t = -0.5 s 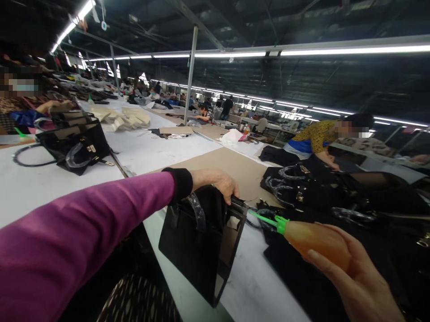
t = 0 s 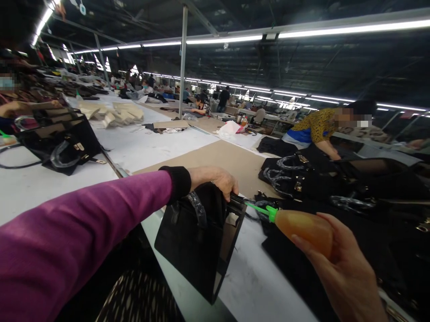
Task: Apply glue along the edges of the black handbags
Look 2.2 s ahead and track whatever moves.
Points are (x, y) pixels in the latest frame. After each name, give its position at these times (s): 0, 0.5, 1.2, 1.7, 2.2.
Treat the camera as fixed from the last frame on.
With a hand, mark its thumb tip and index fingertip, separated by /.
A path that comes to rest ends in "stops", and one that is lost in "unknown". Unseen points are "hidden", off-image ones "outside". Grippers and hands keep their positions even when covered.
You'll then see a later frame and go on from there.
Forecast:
amber glue bottle with green nozzle: (302, 230) (300, 234) (296, 240) (293, 243) (285, 265)
right hand: (299, 236)/(316, 214) (294, 244)/(310, 219) unknown

